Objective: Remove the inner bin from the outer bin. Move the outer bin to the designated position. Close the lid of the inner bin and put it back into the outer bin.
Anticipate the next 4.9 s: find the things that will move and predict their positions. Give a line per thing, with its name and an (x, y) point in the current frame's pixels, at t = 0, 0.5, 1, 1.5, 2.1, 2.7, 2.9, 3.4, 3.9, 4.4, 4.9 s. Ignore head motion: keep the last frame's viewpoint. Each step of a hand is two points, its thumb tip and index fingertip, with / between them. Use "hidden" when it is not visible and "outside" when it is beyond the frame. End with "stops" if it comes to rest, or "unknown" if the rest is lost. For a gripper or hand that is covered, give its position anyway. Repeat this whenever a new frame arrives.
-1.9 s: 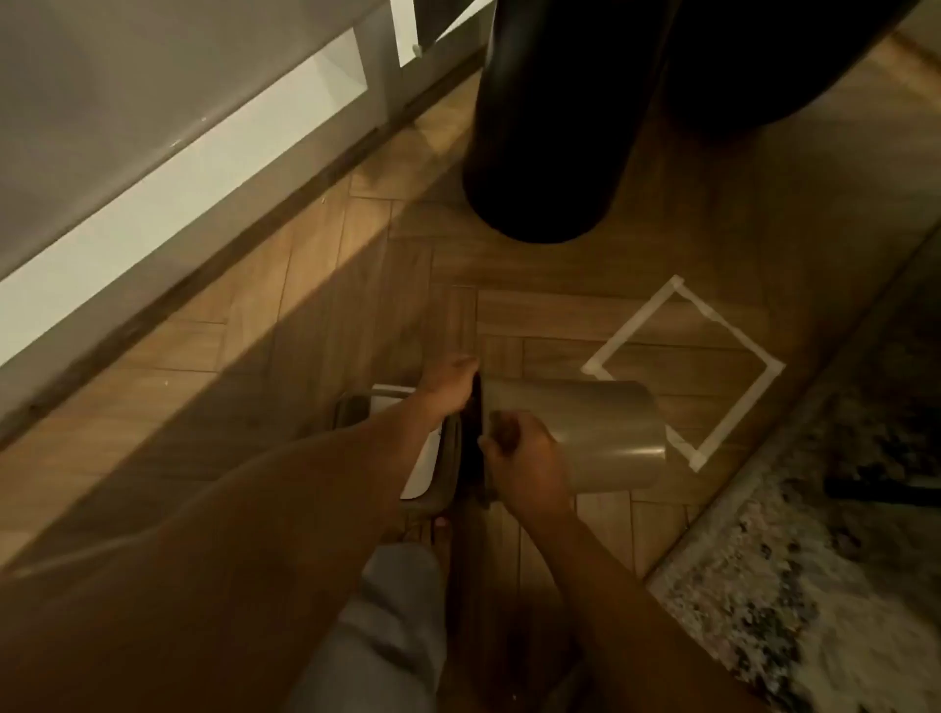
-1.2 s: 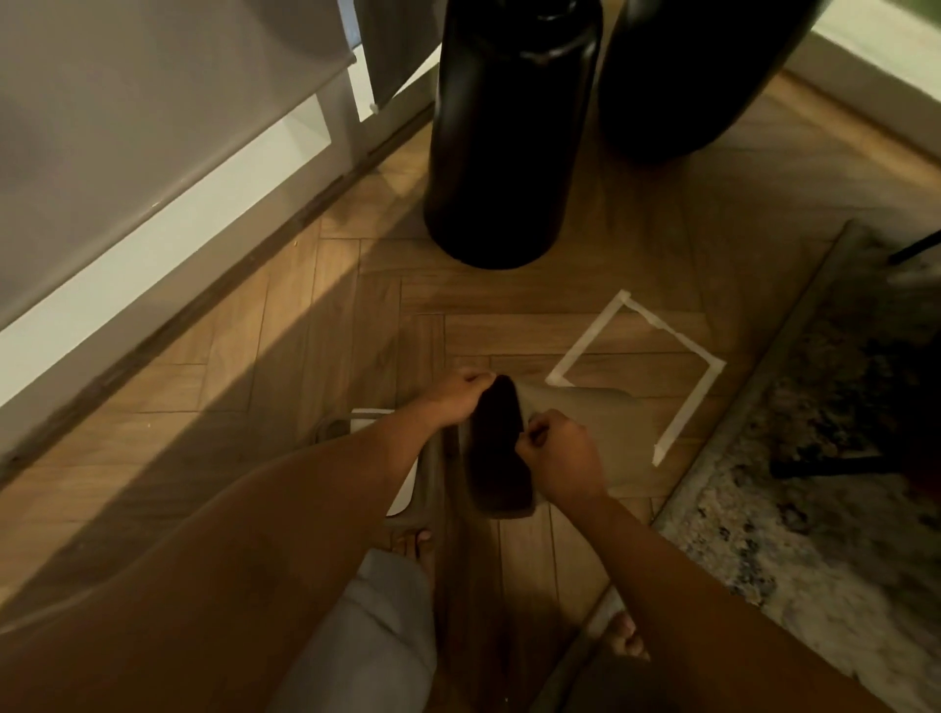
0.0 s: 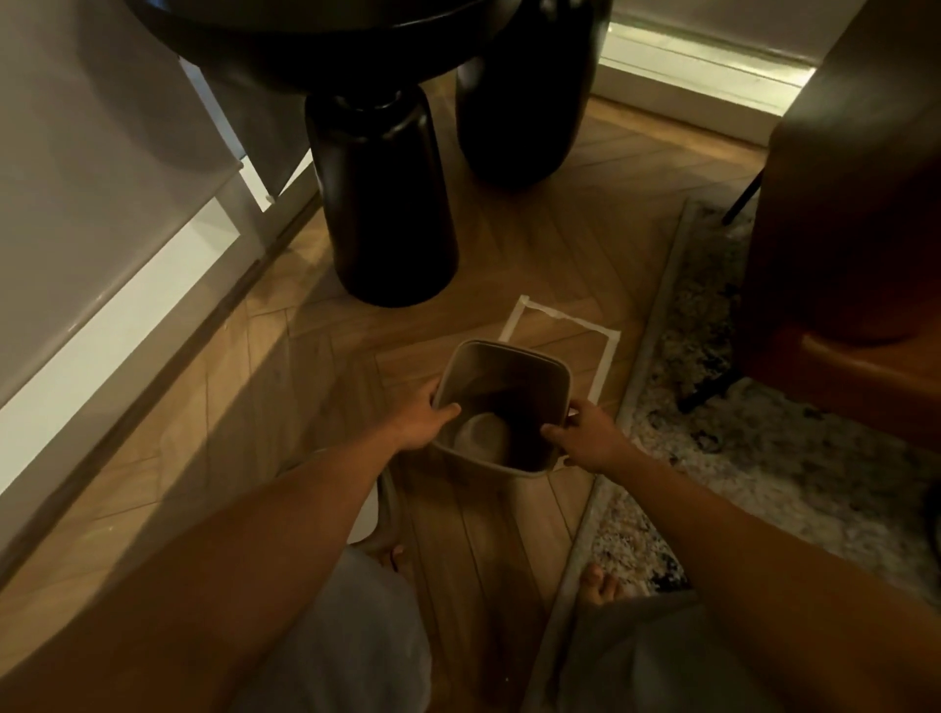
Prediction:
beige plastic bin body: (503, 409) (526, 435) (521, 441) (516, 447) stops
beige bin lid with white swing flap: (363, 512) (363, 512) (363, 512) (363, 512) (350, 502) (352, 488) (344, 452) (401, 388) (532, 391) (530, 356) (539, 344)
left hand: (459, 404)/(454, 380) (485, 426)/(481, 400) (471, 418)/(455, 396) (345, 421)/(343, 429) (283, 476)/(282, 475) (276, 459)/(279, 457) (257, 421)/(270, 426) (297, 340)/(316, 340) (452, 324)/(465, 330) (491, 320)/(481, 314) (500, 325)/(486, 346)
right hand: (543, 429)/(561, 403) (558, 469)/(571, 440) (557, 455)/(573, 438) (423, 407)/(427, 387) (360, 444)/(375, 444) (343, 441)/(364, 432) (344, 403)/(363, 391) (403, 371)/(419, 332) (456, 429)/(445, 405) (562, 356)/(542, 325) (606, 327)/(610, 301)

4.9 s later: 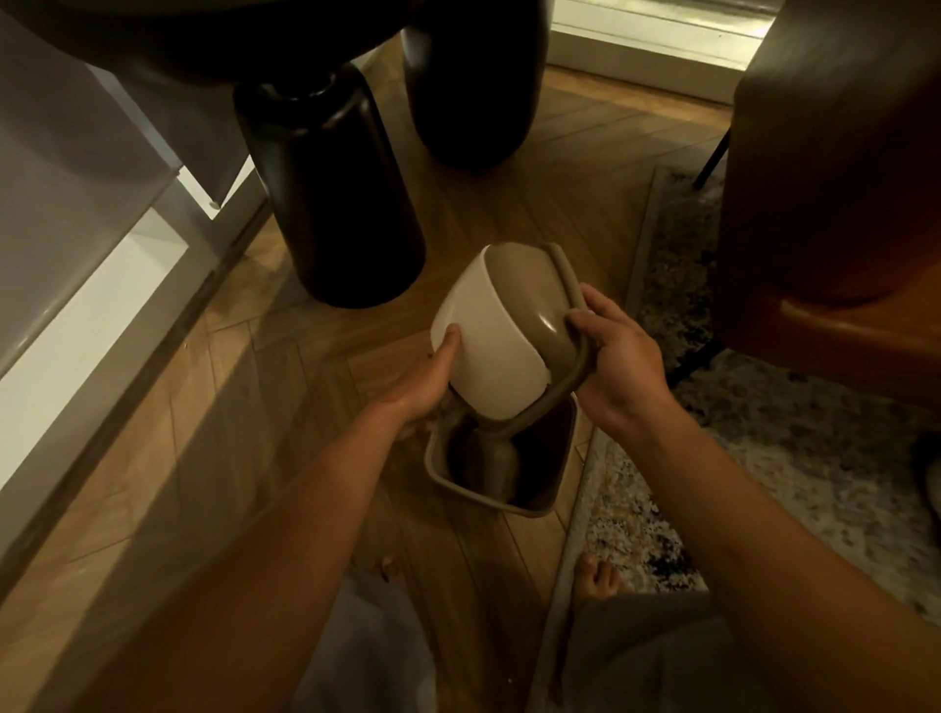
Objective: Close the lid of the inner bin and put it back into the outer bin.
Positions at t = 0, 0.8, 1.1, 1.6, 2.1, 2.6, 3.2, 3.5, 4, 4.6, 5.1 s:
beige plastic bin body: (500, 459) (500, 459) (500, 459) (500, 459) (500, 459) (500, 459) (499, 490) (501, 484) (505, 487) (512, 468) (521, 450)
beige bin lid with white swing flap: (509, 335) (505, 374) (508, 401) (506, 418) (506, 426) (504, 421) (507, 415) (511, 410) (515, 415) (523, 399) (531, 385)
left hand: (457, 324)/(450, 345) (463, 373)/(452, 345) (471, 406)/(457, 364) (462, 425)/(455, 392) (459, 436)/(452, 394) (457, 436)/(446, 388) (469, 460)/(446, 394) (466, 455)/(448, 391) (471, 457)/(457, 397) (472, 450)/(461, 383) (492, 437)/(473, 367)
right hand: (569, 316)/(573, 287) (542, 388)/(564, 387) (544, 418)/(553, 416) (539, 447)/(555, 470) (540, 461)/(559, 484) (539, 455)/(553, 477) (533, 482)/(558, 420) (540, 480)/(572, 412) (540, 486)/(576, 419) (554, 477)/(588, 398) (560, 459)/(591, 381)

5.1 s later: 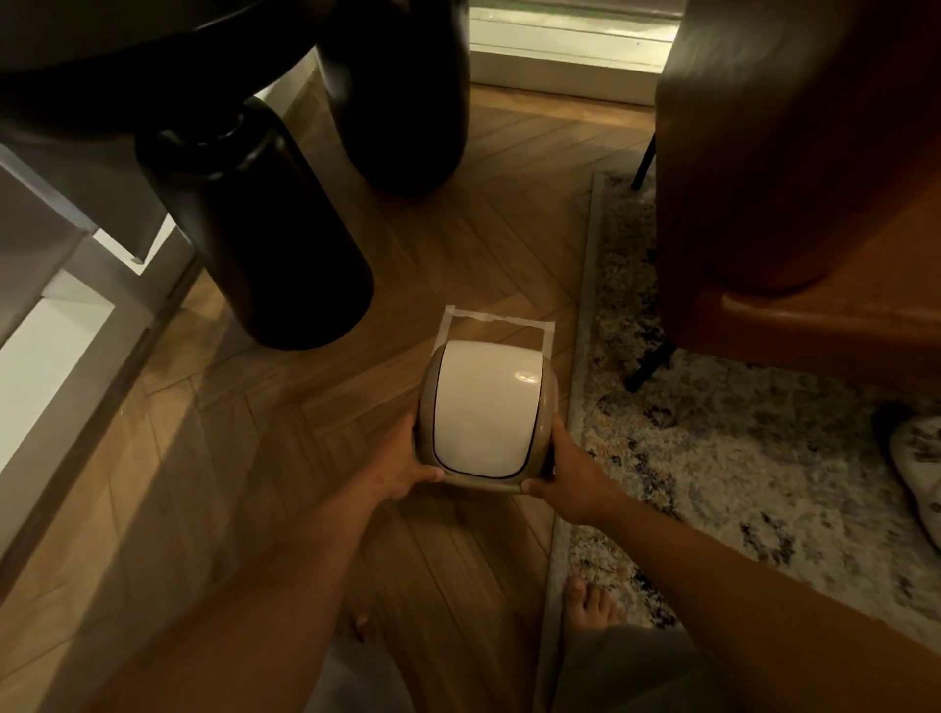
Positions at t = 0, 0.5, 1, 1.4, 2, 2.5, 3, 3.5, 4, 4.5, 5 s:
beige plastic bin body: (481, 485) (484, 458) (487, 440) (487, 395) (492, 345) (493, 341) (495, 344) (494, 355) (495, 342) stops
beige bin lid with white swing flap: (487, 412) (490, 384) (494, 370) (493, 323) (497, 271) (500, 265) (501, 269) (500, 279) (500, 266) stops
left hand: (448, 475)/(423, 402) (449, 446)/(421, 377) (452, 428)/(431, 371) (455, 379)/(435, 330) (460, 321)/(445, 279) (463, 315)/(446, 271) (466, 322)/(448, 278) (463, 331)/(444, 289) (465, 315)/(450, 273) (466, 313)/(449, 268) (458, 313)/(440, 272)
right hand: (522, 489)/(544, 402) (524, 458)/(553, 376) (526, 437)/(556, 371) (523, 386)/(546, 324) (527, 329)/(547, 275) (533, 322)/(550, 268) (533, 326)/(555, 269) (531, 338)/(553, 279) (531, 323)/(554, 266) stops

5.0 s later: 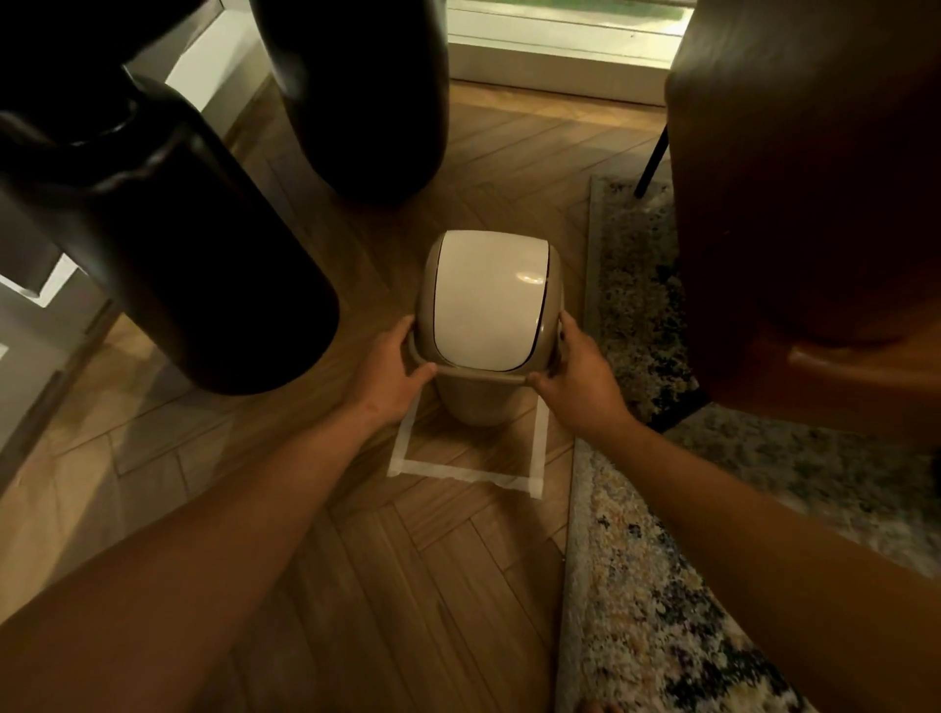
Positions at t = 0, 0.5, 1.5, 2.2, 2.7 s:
left hand: (435, 363)/(410, 310) (440, 366)/(397, 290) (447, 372)/(427, 295) stops

